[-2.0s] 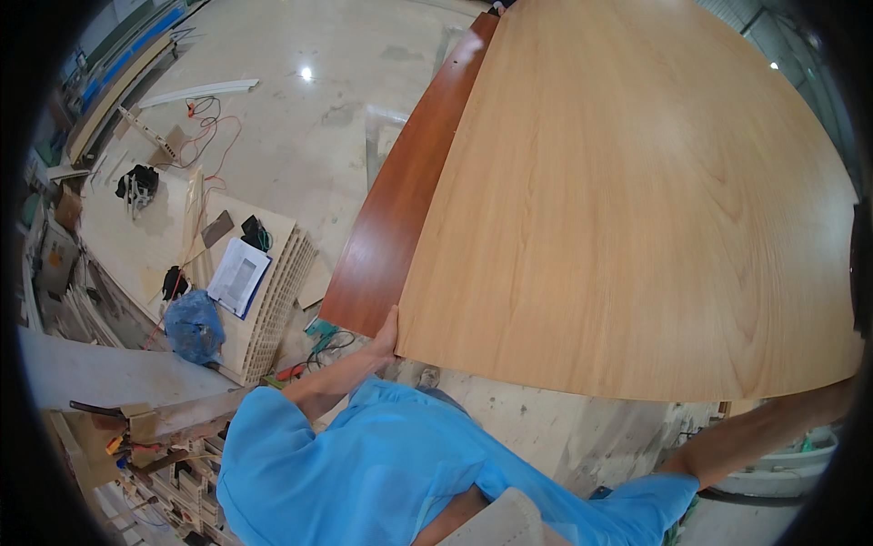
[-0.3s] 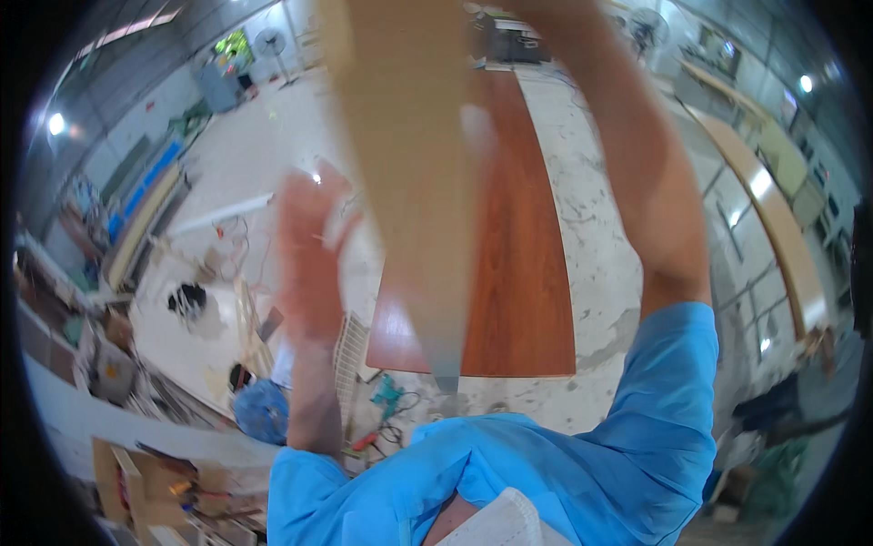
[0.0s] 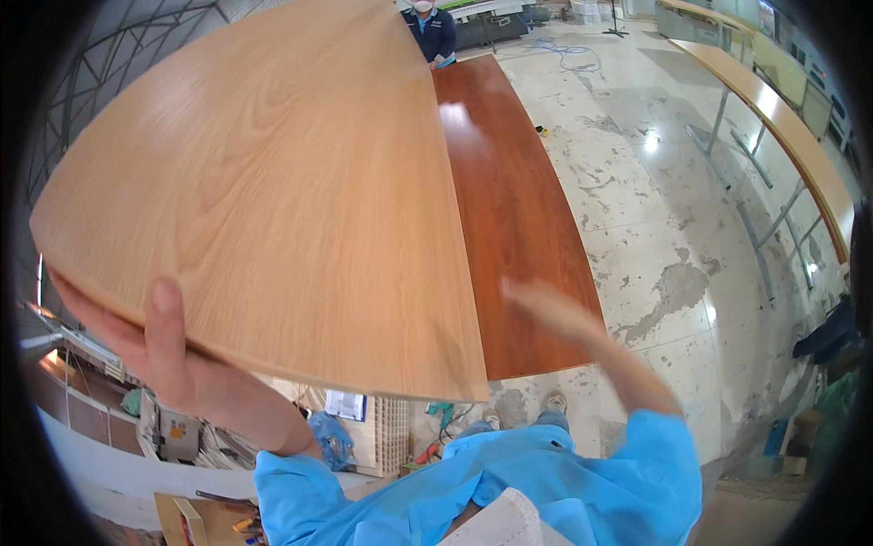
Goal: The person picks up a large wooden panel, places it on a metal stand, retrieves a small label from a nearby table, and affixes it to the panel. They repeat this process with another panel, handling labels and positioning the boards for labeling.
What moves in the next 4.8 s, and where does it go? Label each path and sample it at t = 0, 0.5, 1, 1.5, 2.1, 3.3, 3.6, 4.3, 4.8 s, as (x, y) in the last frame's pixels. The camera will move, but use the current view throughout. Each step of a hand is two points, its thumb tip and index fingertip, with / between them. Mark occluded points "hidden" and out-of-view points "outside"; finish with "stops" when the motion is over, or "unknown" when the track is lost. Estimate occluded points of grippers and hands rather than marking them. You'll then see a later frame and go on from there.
large light wood panel: (293, 191) (281, 200) (370, 269) (475, 262) (497, 247) (492, 143) stops
left hand: (150, 287)/(60, 255) (136, 306)/(76, 282) (171, 356)/(156, 340) (329, 396)/(345, 383) (382, 392)/(393, 394) (610, 330)/(613, 316) (694, 352)/(693, 343) (773, 322)/(769, 320) (774, 315)/(767, 315)
right hand: (500, 298)/(498, 313) (490, 377)/(469, 375) (550, 368)/(531, 369) (660, 345)/(648, 347) (648, 361)/(633, 366) (642, 438)/(635, 445) (691, 432)/(684, 440) (775, 362)/(771, 369) (765, 321)/(764, 324)

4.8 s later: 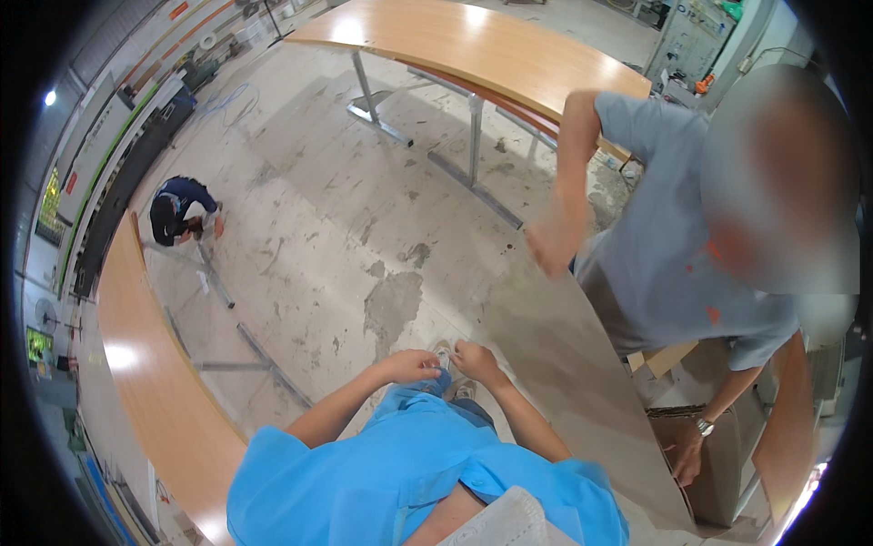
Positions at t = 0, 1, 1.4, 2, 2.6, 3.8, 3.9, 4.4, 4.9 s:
left hand: (438, 374)/(437, 365) (444, 454)/(447, 440) (487, 432)/(488, 417) (499, 385)/(495, 374) (585, 373)/(578, 369) (625, 106)/(621, 90) (629, 109)/(622, 86) (632, 119)/(624, 99) (634, 130)/(627, 116)
right hand: (451, 357)/(459, 353) (524, 479)/(523, 480) (644, 470)/(650, 479) (620, 425)/(628, 426) (613, 405)/(611, 406) (615, 234)/(612, 238) (602, 227)/(598, 229) (592, 236)/(591, 237) (654, 94)/(654, 91)

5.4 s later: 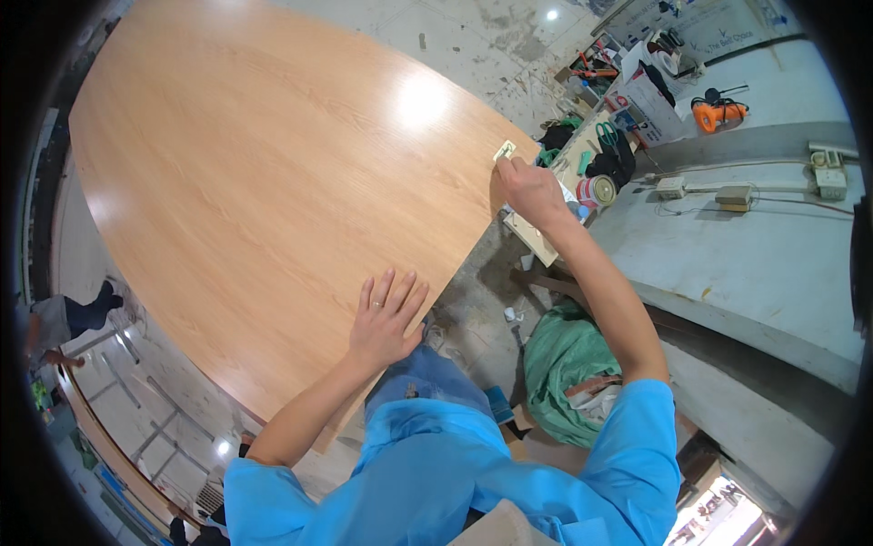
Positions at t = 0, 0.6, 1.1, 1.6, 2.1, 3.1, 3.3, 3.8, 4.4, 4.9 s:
left hand: (420, 327)/(425, 286) (424, 329)/(430, 288) (423, 330)/(428, 289) (482, 237)/(475, 194) (494, 207)/(477, 166) (463, 252)/(443, 219) (413, 346)/(379, 330) (445, 421)/(453, 417) (442, 432)/(447, 420) (436, 543)/(433, 538)
right hand: (507, 179)/(511, 177) (510, 163)/(515, 163) (551, 145)/(552, 144) (618, 199)/(616, 201) (591, 252)/(587, 256) (539, 272)/(542, 279) (492, 292)/(497, 292) (331, 407)/(322, 402) (299, 392)/(278, 386) (330, 503)/(327, 498)

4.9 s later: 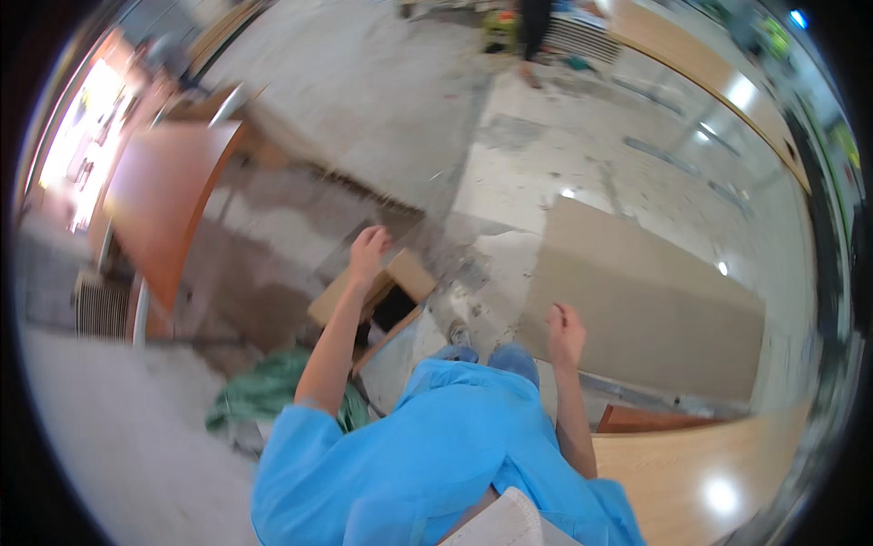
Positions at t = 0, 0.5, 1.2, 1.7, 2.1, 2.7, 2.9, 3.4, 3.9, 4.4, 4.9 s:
left hand: (382, 233)/(388, 233) (445, 249)/(445, 255) (500, 148)/(500, 147) (543, 257)/(538, 258) (505, 356)/(500, 351) (533, 449)/(519, 444) (521, 471)/(509, 462) (508, 545)/(507, 538) (490, 519)/(493, 512) (487, 525)/(491, 517) (477, 527)/(482, 519)
right hand: (555, 312)/(555, 306) (530, 213)/(529, 214) (515, 334)/(508, 337) (425, 304)/(422, 304) (399, 368)/(399, 365) (450, 425)/(450, 418) (442, 443)/(444, 437) (430, 482)/(432, 476) (419, 502)/(421, 497) (416, 494)/(417, 491) (416, 501)/(417, 497)

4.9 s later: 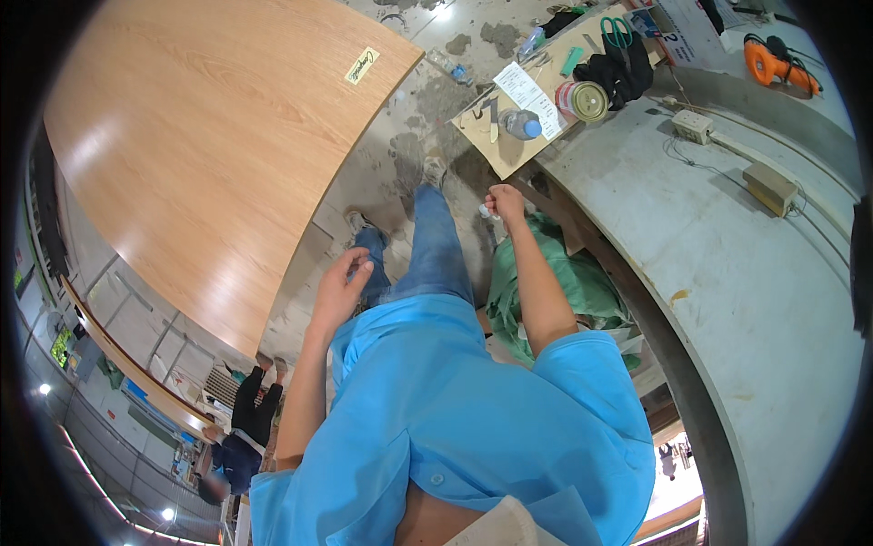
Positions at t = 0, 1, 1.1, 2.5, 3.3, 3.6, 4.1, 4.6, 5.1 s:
white printed label sheet: (529, 100) (529, 107) (529, 106) (533, 94) (497, 94) (413, 181) (407, 264) (325, 361) (303, 402)
small yellow brand sticker: hidden hidden hidden hidden (531, 106) (531, 106) (413, 237) (327, 346) (283, 405)
left hand: (369, 265)/(366, 254) (373, 275)/(371, 268) (372, 278)/(369, 271) (379, 252)/(379, 248) (488, 98)/(477, 75) (417, 178)/(420, 174) (399, 247)/(406, 241) (292, 338)/(329, 335) (289, 408)/(288, 399)
right hand: (492, 188)/(488, 189) (521, 69)/(512, 61) (519, 71)/(509, 65) (533, 68)/(528, 60) (547, 44)/(542, 38) (536, 107)/(536, 93) (555, 113)/(559, 110) (431, 228)/(431, 222) (276, 401)/(279, 398)

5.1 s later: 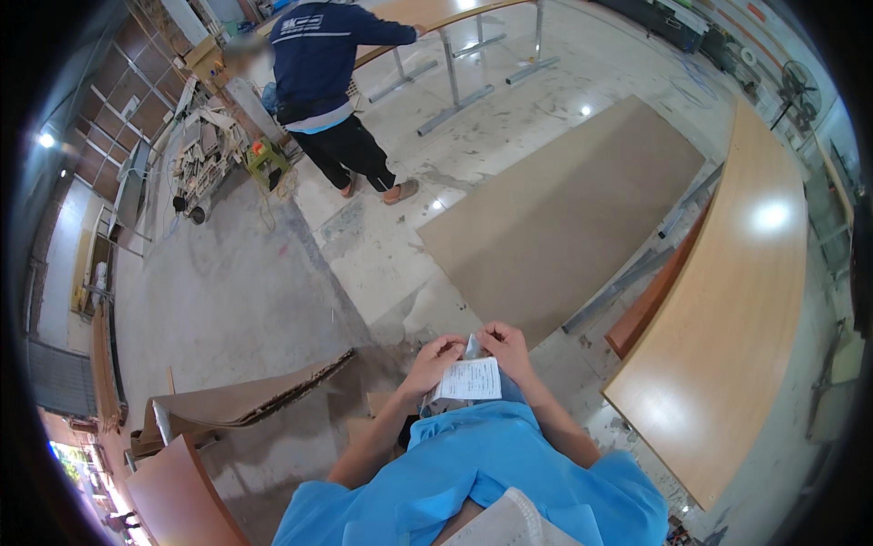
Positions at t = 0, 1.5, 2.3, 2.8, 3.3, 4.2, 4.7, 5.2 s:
white printed label sheet: (468, 378) (274, 197) (248, 143) (257, 136) (285, 163) (263, 147) (250, 110) (241, 112)
small yellow brand sticker: (472, 345) (276, 176) (279, 151) (281, 141) (300, 168) (288, 147) (259, 90) (255, 95)
left hand: (460, 350)/(465, 344) (273, 184)/(275, 185) (249, 137)/(250, 139) (265, 132)/(265, 133) (293, 168)/(298, 166) (272, 141)/(275, 144) (258, 98)/(261, 100) (250, 101)/(252, 104)
right hand: (480, 334)/(480, 338) (279, 171)/(281, 175) (248, 132)/(249, 136) (278, 131)/(279, 135) (301, 150)/(302, 149) (285, 140)/(286, 141) (254, 94)/(255, 93) (250, 101)/(251, 98)

